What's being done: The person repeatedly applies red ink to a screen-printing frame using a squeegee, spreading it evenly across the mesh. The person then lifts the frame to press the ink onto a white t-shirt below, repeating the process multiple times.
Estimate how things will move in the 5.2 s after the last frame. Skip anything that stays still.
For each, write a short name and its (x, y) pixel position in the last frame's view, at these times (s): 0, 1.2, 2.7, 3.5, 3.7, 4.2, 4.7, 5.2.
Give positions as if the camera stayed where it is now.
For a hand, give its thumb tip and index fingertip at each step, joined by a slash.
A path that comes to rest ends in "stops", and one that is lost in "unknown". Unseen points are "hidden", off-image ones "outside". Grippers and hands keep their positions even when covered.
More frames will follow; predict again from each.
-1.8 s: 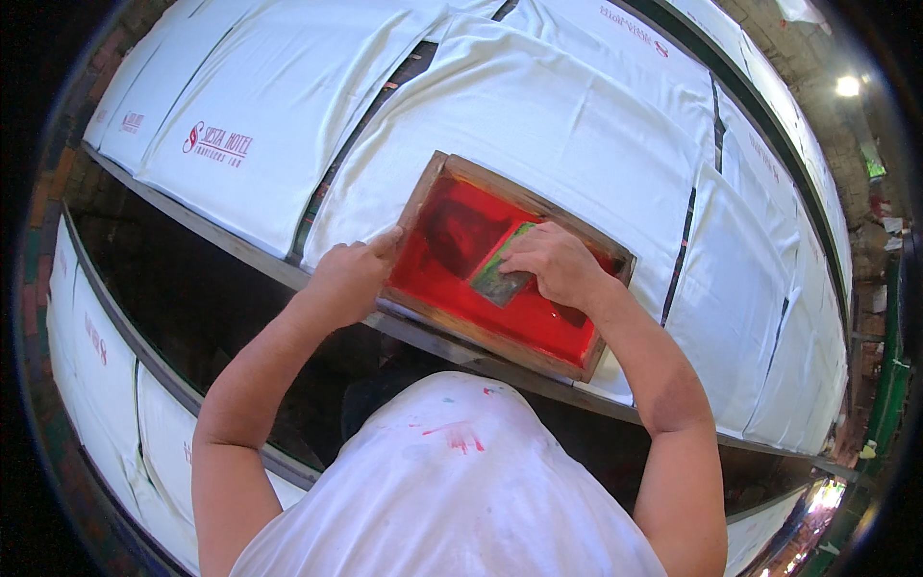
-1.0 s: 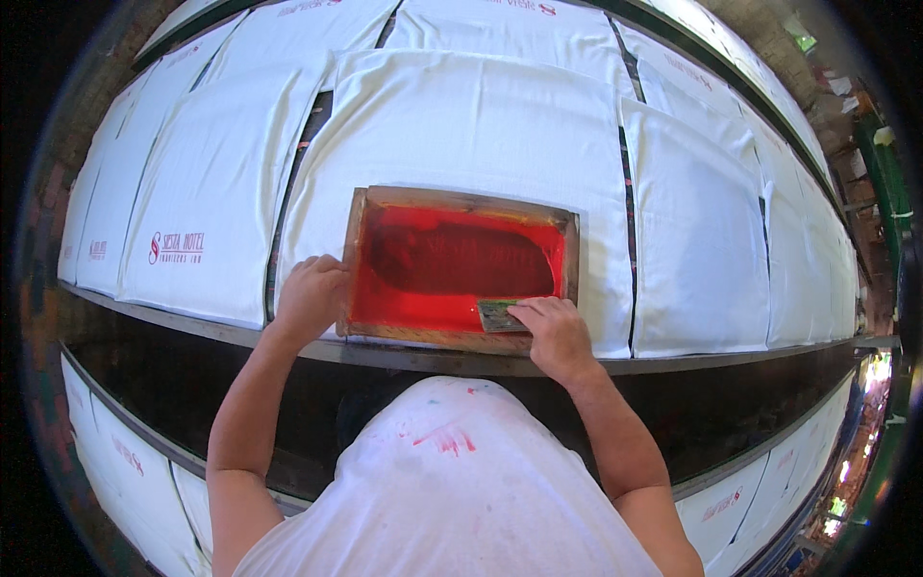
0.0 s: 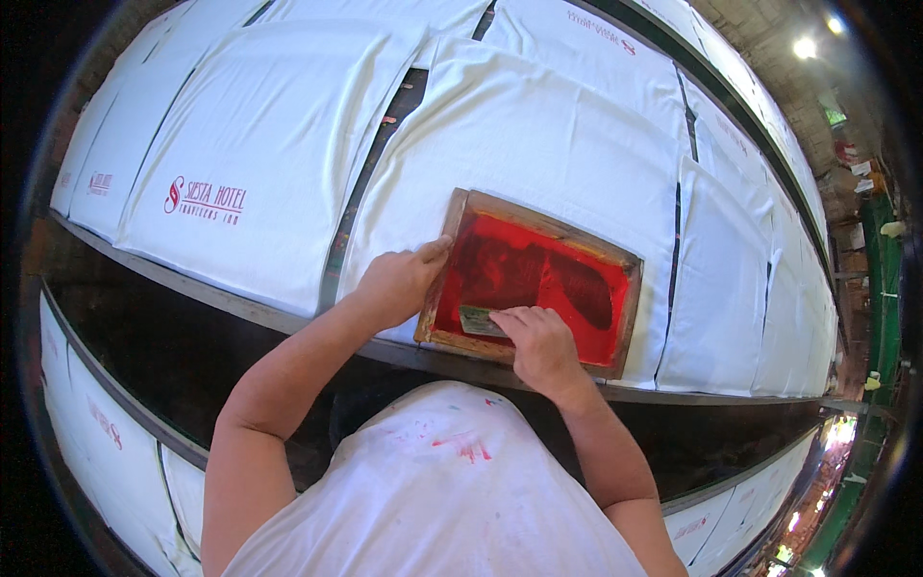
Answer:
wooden screen-printing frame: (531, 284) (531, 284) (530, 289) (414, 326) (362, 376) (354, 358) (468, 334) (634, 350)
green paint-stained squeegee: (493, 320) (556, 296) (566, 350) (486, 390) (443, 422) (434, 413) (543, 395) (670, 395)
left hand: (414, 281)/(442, 253) (431, 271)/(434, 250) (423, 269)/(429, 256) (247, 395)/(247, 393) (230, 460)/(228, 459) (236, 439)/(234, 437) (291, 408)/(291, 404) (473, 403)/(481, 395)
right hand: (518, 333)/(498, 312) (585, 299)/(564, 302) (603, 354)/(612, 333) (558, 400)/(553, 358) (520, 422)/(502, 378) (503, 421)/(483, 374) (607, 403)/(604, 358) (705, 396)/(707, 364)

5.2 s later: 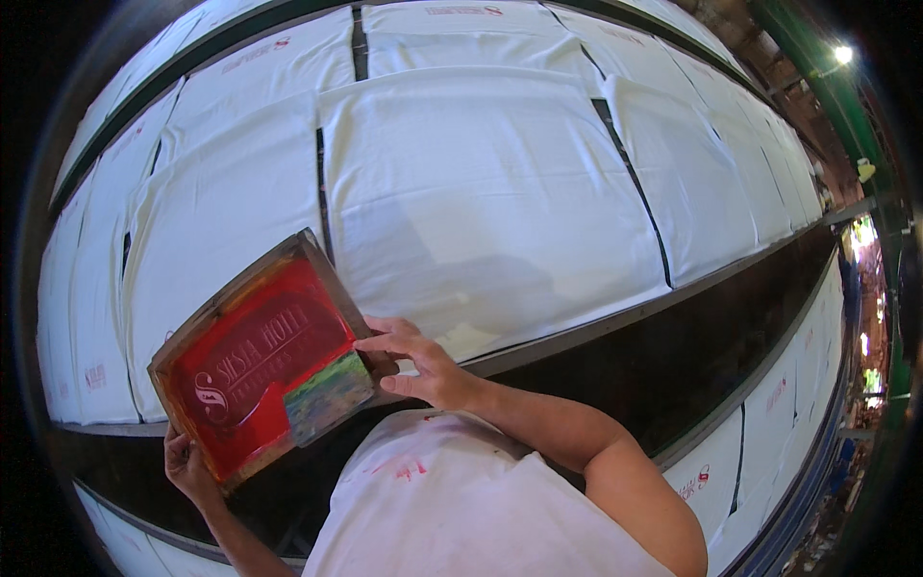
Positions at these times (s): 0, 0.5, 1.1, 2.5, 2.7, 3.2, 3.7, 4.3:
wooden screen-printing frame: (268, 364) (375, 276) (518, 259) (524, 256) stops
green paint-stained squeegee: (329, 398) (450, 323) (580, 296) (586, 291) (583, 291) (551, 274) (484, 223) (523, 293)
left hand: (195, 440)/(189, 435) (263, 335)/(259, 329) (414, 304)/(412, 298) (430, 290)/(426, 280) (421, 285)/(407, 254) (420, 259)/(433, 201) (425, 238)/(444, 206) (426, 242)/(443, 208)
right hand: (381, 386)/(357, 344) (508, 317)/(502, 279) (624, 284)/(617, 261) (618, 283)/(616, 261) (604, 307)/(596, 284) (580, 281)/(562, 268) (516, 226)/(490, 217) (555, 288)/(529, 280)

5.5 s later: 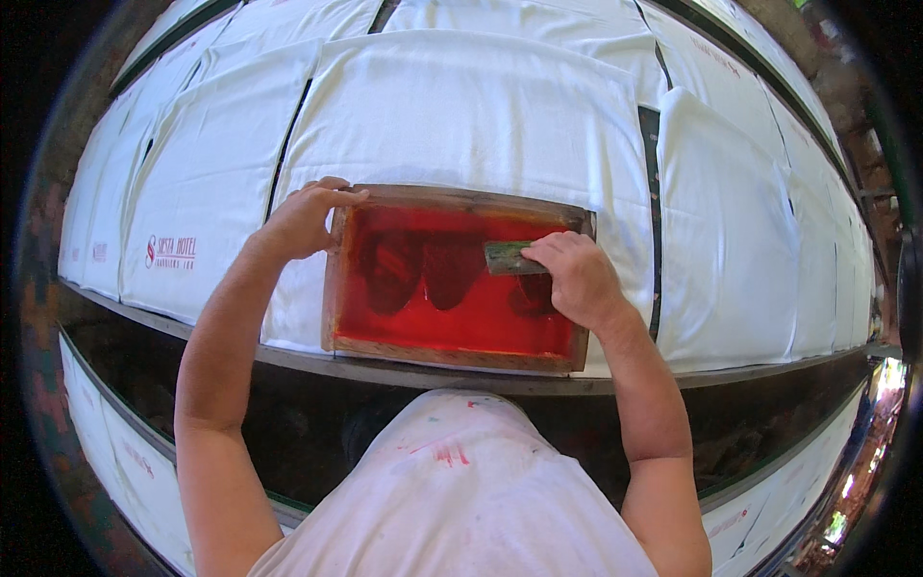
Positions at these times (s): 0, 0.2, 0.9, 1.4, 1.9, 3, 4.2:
green paint-stained squeegee: (518, 258) (519, 286) (570, 269) (527, 257) (399, 263) (415, 300) (529, 299)
left hand: (335, 249)/(367, 191) (333, 248)/(366, 192) (343, 257)/(334, 206) (356, 285)/(355, 249) (359, 285)/(359, 250) (354, 282)/(352, 251) (328, 284)/(328, 230)
right hand: (554, 267)/(529, 252) (550, 298)/(527, 280) (564, 299)/(574, 282) (511, 278)/(522, 261) (406, 295)/(397, 263) (442, 300)/(412, 285) (553, 309)/(532, 301)

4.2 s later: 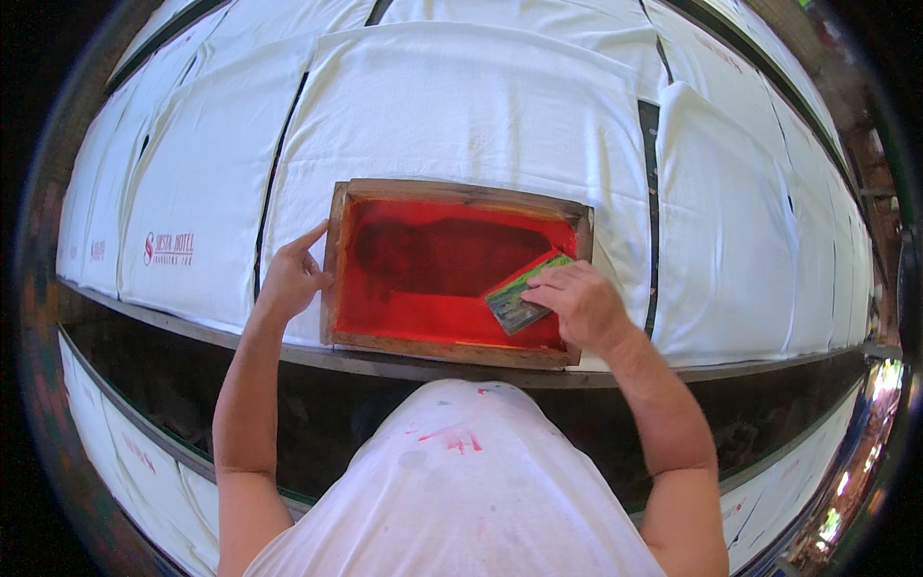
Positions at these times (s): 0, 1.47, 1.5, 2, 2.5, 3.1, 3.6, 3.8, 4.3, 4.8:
green paint-stained squeegee: (526, 293) (401, 258) (399, 242) (408, 318) (455, 258) (520, 231) (509, 324) (514, 297) (547, 251) (394, 248)
left hand: (326, 280)/(325, 225) (341, 280)/(359, 226) (340, 279)/(358, 227) (342, 270)/(353, 233) (329, 282)/(345, 241) (324, 280)/(343, 224) (325, 286)/(338, 223) (329, 285)/(342, 220) (338, 286)/(346, 224) (341, 280)/(349, 237)
right hand: (550, 303)/(529, 295) (438, 269)/(410, 254) (437, 253)/(408, 236) (438, 332)/(407, 310) (495, 274)/(465, 254) (556, 243)/(525, 224) (534, 336)/(510, 315) (540, 318)/(528, 290) (536, 278)/(550, 261) (412, 279)/(406, 250)

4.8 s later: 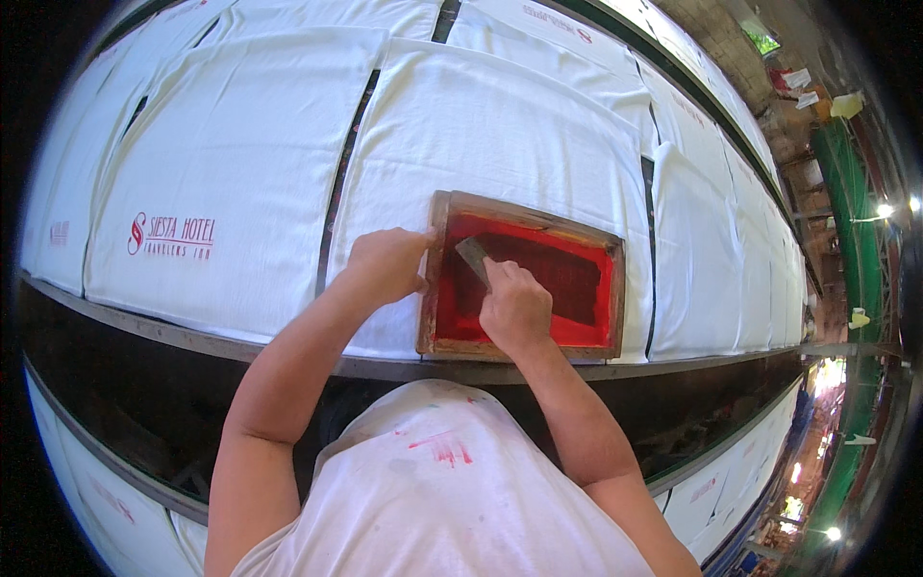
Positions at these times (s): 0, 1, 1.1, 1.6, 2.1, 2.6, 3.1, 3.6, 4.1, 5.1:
green paint-stained squeegee: (477, 261) (483, 315) (485, 316) (470, 244) (497, 290) (558, 301) (517, 291) (479, 286) (491, 227) (546, 295)
left hand: (418, 289)/(425, 246) (413, 289)/(418, 246) (413, 285)/(418, 247) (411, 270)/(412, 249) (400, 281)/(410, 234) (394, 292)/(402, 232) (407, 275)/(407, 252) (421, 260)/(415, 255) (421, 263)/(417, 260) (392, 283)/(397, 250)
right hand: (495, 290)/(489, 264) (515, 323)/(493, 309) (522, 317)/(498, 305) (512, 251)/(486, 239) (533, 276)/(517, 286) (592, 307)/(576, 302) (562, 295)/(535, 285) (515, 302)/(491, 285) (525, 243)/(503, 226) (581, 292)/(565, 295)

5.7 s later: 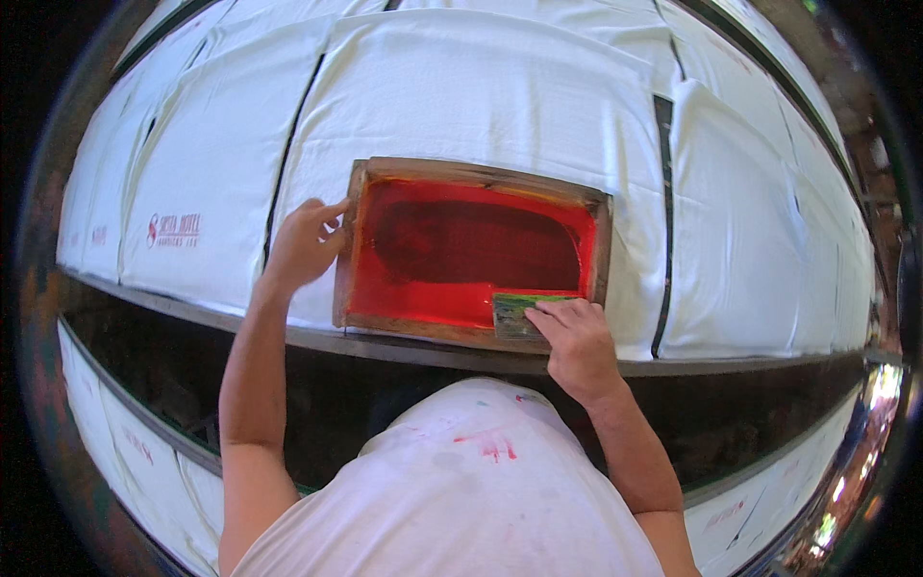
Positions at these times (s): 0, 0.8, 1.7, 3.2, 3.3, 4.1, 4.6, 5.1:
wooden screen-printing frame: (473, 255) (474, 254) (703, 308) (834, 242) (822, 245) (740, 296) stops
green paint-stained squeegee: (529, 316) (537, 318) (724, 382) (841, 304) (828, 304) (754, 338) stops
left hand: (340, 230)/(344, 205) (353, 263)/(357, 248) (646, 315)/(653, 305) (797, 216)/(804, 204) (778, 228)/(785, 219) (697, 305)/(700, 300) (685, 305)/(691, 298) (693, 306)/(697, 300)
right hand: (550, 335)/(532, 311) (578, 317)/(593, 291) (766, 385)/(762, 365) (859, 318)/(858, 292) (847, 316)/(846, 293) (779, 338)/(777, 323) stops

